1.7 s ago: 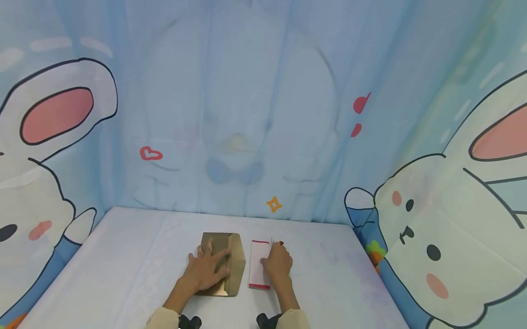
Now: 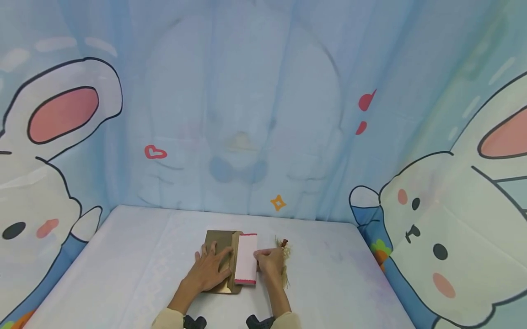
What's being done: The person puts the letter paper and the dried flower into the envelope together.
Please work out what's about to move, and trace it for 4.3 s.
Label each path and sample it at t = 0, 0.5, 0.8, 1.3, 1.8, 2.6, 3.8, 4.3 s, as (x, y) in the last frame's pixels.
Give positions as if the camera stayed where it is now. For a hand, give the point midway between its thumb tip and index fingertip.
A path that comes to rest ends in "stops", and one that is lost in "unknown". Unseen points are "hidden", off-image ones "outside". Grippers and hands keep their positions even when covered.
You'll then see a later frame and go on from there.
white letter paper with red borders: (246, 259) (242, 260) (239, 259) (236, 260) (233, 260) (231, 258) hidden hidden
right hand: (271, 251) (268, 251) (265, 250) (260, 250) (254, 249) (252, 247) (248, 250) (252, 247)

